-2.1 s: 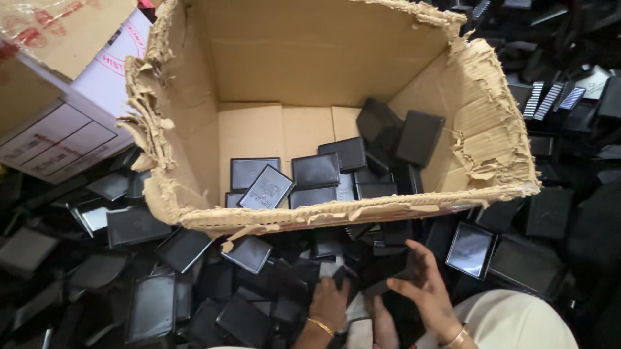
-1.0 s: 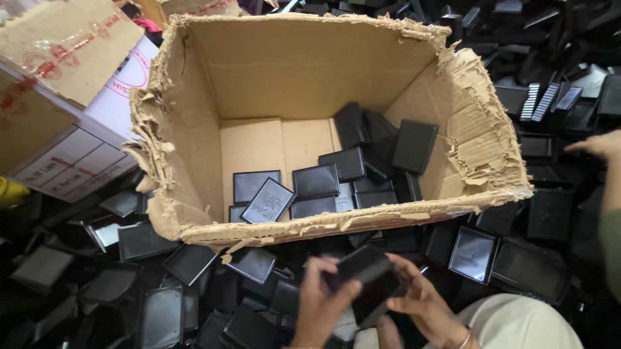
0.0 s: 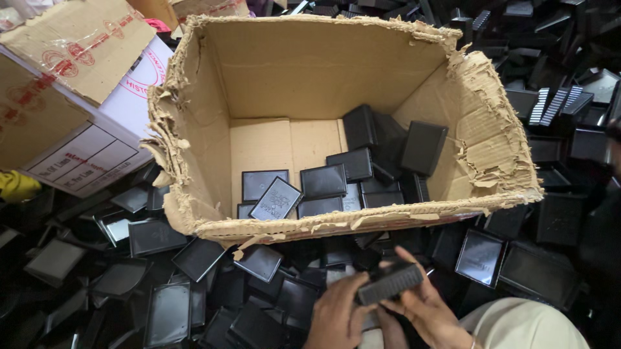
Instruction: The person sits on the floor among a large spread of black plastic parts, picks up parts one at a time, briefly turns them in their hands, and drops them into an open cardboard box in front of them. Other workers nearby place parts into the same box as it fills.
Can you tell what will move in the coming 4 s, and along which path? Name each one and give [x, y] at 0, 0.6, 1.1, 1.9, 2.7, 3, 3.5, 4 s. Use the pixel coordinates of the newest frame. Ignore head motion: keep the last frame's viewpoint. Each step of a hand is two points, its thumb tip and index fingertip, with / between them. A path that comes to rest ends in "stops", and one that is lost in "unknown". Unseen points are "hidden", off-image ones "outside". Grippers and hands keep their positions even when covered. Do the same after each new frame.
black plastic case half: [391, 287] [424, 87] hidden hidden hidden hidden hidden hidden
black plastic case lid: [388, 279] [426, 78] [395, 188] stops
black plastic case lid: hidden hidden hidden [322, 281] [346, 276] [355, 279] [361, 271] [360, 259]
black plastic case half: hidden hidden hidden hidden [390, 280] [386, 278] [382, 274] [372, 270]
left hand: [368, 306]/[362, 277] [343, 306]/[345, 282] [347, 337]/[340, 330] [339, 284]/[316, 265] [374, 283]/[345, 258] [370, 291]/[345, 259] [382, 302]/[370, 265] [360, 281]/[356, 257]
right hand: [408, 295]/[401, 259] [463, 234]/[486, 230] [391, 312]/[399, 289] [380, 329]/[369, 294] [416, 262]/[396, 248] [411, 273]/[392, 247] [403, 287]/[375, 251] [389, 283]/[382, 249]

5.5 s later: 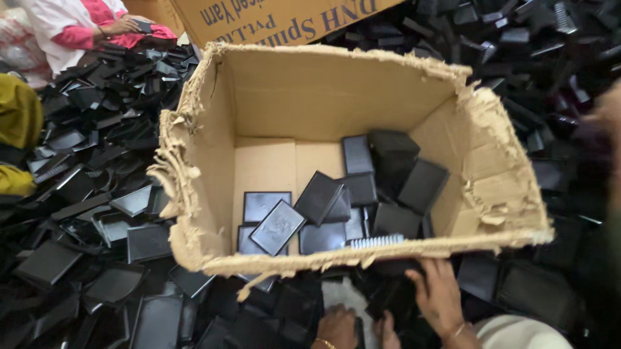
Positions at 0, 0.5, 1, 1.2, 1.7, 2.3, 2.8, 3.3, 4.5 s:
black plastic case lid: hidden [298, 264] [300, 258] [327, 270] [378, 290] [389, 290] [383, 294] [388, 116] hidden
black plastic case half: hidden [379, 195] [394, 266] [382, 284] [392, 296] [401, 300] [386, 300] hidden hidden
left hand: [356, 331]/[353, 314] [290, 268]/[279, 253] [288, 265]/[275, 239] [311, 277]/[307, 250] [383, 316]/[374, 296] [384, 328]/[386, 298] [370, 313]/[362, 280] [356, 314]/[364, 276] [336, 243]/[319, 238]
right hand: [410, 271]/[417, 255] [388, 199]/[392, 184] [408, 262]/[406, 242] [402, 280]/[392, 257] [412, 282]/[393, 265] [421, 287]/[404, 254] [408, 298]/[407, 276] [453, 220]/[456, 211] [431, 245]/[435, 221]

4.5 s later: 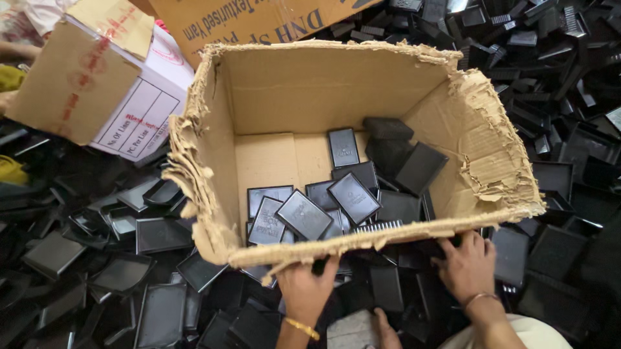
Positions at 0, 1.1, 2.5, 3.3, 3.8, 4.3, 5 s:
torn open cardboard box: [347, 152] [347, 108] [353, 118] stops
black plastic case half: hidden hidden hidden hidden [372, 302] [387, 273] [402, 273]
black plastic case lid: hidden hidden hidden [333, 296] [312, 259] [335, 289] [335, 289]
left hand: [338, 257]/[321, 251] [274, 148]/[286, 110] [315, 143]/[306, 122] unknown
right hand: [435, 259]/[439, 235] [351, 249]/[409, 209] [409, 151]/[423, 134] [364, 255]/[375, 246] [378, 312]/[385, 283] [391, 285]/[405, 262] [406, 280]/[428, 253]

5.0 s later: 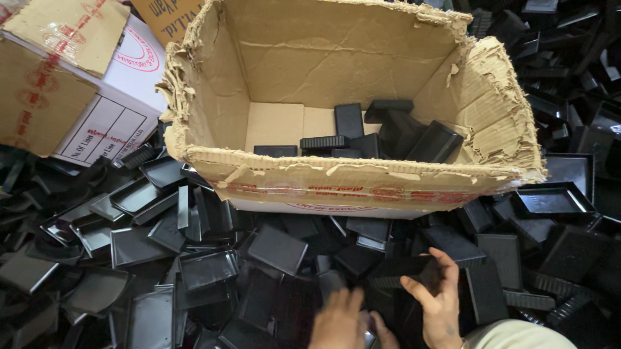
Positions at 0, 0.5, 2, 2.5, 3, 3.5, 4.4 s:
black plastic case half: [403, 274] [394, 282] [388, 293] [387, 297] [380, 290] [381, 112] [364, 132]
black plastic case lid: [333, 286] [323, 281] [374, 282] [375, 286] [377, 283] hidden hidden
black plastic case lid: [278, 249] [278, 249] [278, 249] [278, 249] [278, 249] [274, 248] [363, 275]
left hand: [357, 321]/[355, 286] [327, 300]/[324, 274] [376, 317]/[377, 293] [378, 320]/[378, 289] [357, 306]/[353, 275] [290, 292]/[299, 237] [383, 299]/[349, 251]
right hand: [406, 282]/[431, 252] [399, 286]/[417, 254] [399, 303]/[397, 256] [398, 299]/[397, 257] [393, 294]/[392, 269] [410, 231]/[395, 213] [391, 300]/[382, 250]

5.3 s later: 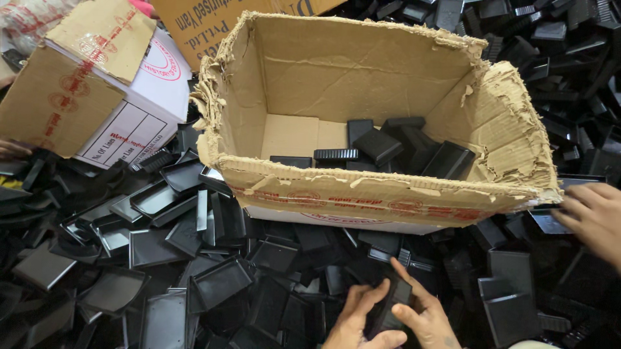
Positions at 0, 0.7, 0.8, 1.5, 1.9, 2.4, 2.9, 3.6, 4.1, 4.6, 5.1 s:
black plastic case lid: [386, 305] [396, 284] [396, 287] [365, 281] [369, 308] [368, 304] [388, 291] [428, 118] hidden hidden hidden
black plastic case half: [398, 306] [397, 273] [399, 279] [379, 285] [380, 310] [380, 306] [390, 294] hidden hidden hidden hidden
black plastic case lid: hidden hidden hidden hidden hidden hidden hidden hidden [300, 283] [382, 306] [317, 264]
black plastic case half: hidden hidden hidden hidden hidden hidden hidden hidden [367, 329] [391, 309] [361, 283]
left hand: [397, 339]/[384, 285] [372, 309]/[366, 272] [367, 311]/[365, 274] [371, 294]/[354, 271] [383, 331]/[374, 282] [380, 331]/[361, 279] [378, 318]/[368, 284] [289, 273]/[281, 252] [283, 267]/[291, 243] [390, 323]/[372, 282] [333, 275]/[303, 246]
right hand: [397, 307]/[395, 268] [417, 287]/[416, 267] [415, 289]/[413, 271] [386, 305]/[402, 274] [380, 337]/[383, 287] [382, 335]/[382, 282] [406, 299]/[400, 269] [359, 314]/[359, 282] [375, 318]/[369, 296] [410, 297]/[395, 273] [360, 291]/[360, 265]

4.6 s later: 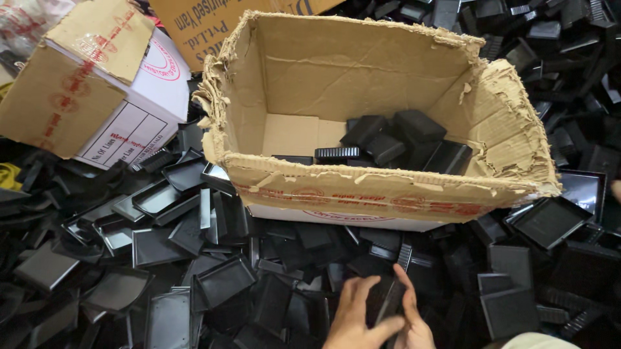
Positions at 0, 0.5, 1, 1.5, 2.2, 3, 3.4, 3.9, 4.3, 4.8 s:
black plastic case lid: [384, 302] [319, 262] [317, 257] [369, 286] [389, 274] [387, 150] stops
black plastic case half: [393, 305] [363, 280] [362, 276] [384, 280] [395, 276] hidden hidden hidden hidden hidden
black plastic case lid: hidden hidden hidden hidden hidden [352, 302] [346, 284] [375, 306] [393, 294] [471, 102]
black plastic case half: hidden hidden hidden hidden hidden hidden [385, 316] [396, 306] [399, 304] [476, 108]
left hand: [393, 319]/[374, 279] [336, 272]/[306, 244] [333, 267]/[310, 242] [378, 316]/[364, 269] [380, 313]/[369, 269] [370, 345]/[369, 304] [354, 296]/[343, 265] [379, 337]/[381, 297] [385, 331]/[379, 290] [347, 302]/[337, 286]
right hand: [412, 293]/[397, 270] [362, 288]/[362, 262] [369, 306]/[350, 256] [384, 320]/[384, 255] [410, 272]/[395, 254] [391, 329]/[394, 310] outside/[382, 292] [391, 343]/[399, 264] [411, 309]/[409, 267] [476, 183]/[507, 156]

